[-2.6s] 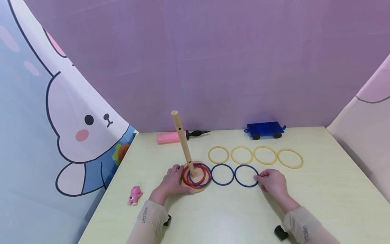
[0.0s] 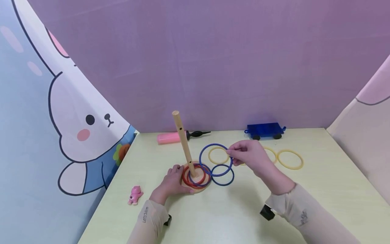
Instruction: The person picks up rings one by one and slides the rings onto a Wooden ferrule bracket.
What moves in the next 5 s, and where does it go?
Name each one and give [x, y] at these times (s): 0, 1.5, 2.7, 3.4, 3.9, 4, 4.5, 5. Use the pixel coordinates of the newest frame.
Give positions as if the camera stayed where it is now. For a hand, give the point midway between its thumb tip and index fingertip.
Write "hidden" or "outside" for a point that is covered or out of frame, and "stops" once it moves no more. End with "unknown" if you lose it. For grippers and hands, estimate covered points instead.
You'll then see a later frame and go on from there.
blue plastic ring: [216, 160] [185, 121] [200, 167] [201, 175] stops
blue plastic ring: [222, 175] [222, 175] [222, 175] [222, 175] [224, 175] [224, 175] [226, 177] [229, 181]
right hand: [226, 153] [198, 115] [208, 161] [228, 167] [232, 172] [232, 173] [236, 176] [239, 178]

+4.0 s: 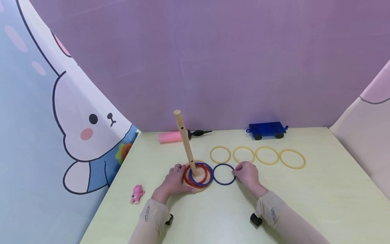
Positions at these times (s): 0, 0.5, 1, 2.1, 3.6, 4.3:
blue plastic ring: [225, 174] [227, 176] [230, 181] [227, 173] [196, 141] [187, 120]
right hand: [233, 172] [236, 175] [239, 178] [238, 169] [210, 135] [202, 115]

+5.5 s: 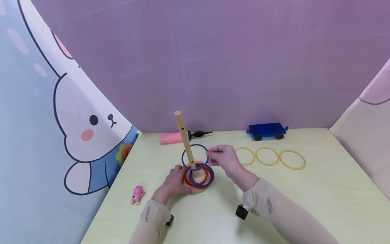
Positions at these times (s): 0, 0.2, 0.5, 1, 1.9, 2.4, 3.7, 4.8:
blue plastic ring: [196, 157] [198, 166] [201, 175] [199, 178] stops
yellow plastic ring: [292, 160] [292, 160] [292, 160] [292, 160] [292, 160] [292, 160] [291, 170] [272, 187]
right hand: [205, 153] [206, 163] [211, 170] [233, 172] [287, 167] [302, 165] [304, 175] [284, 189]

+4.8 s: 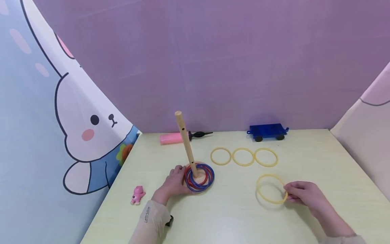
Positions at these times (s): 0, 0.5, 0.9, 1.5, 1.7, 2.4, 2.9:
yellow plastic ring: [272, 188] [255, 187] [245, 181] [229, 167] [224, 163] [204, 145] [193, 131]
right hand: [284, 190] [268, 184] [257, 176] [242, 162] [237, 157] [218, 140] [208, 126]

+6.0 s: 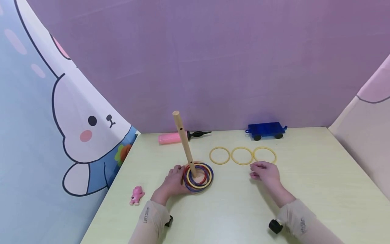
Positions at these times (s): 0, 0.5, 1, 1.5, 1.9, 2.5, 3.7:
yellow plastic ring: [264, 155] [264, 155] [265, 156] [263, 158] [264, 171] [257, 176] [236, 174]
right hand: [251, 165] [271, 163] [274, 163] [274, 166] [276, 174] [268, 174] [246, 167]

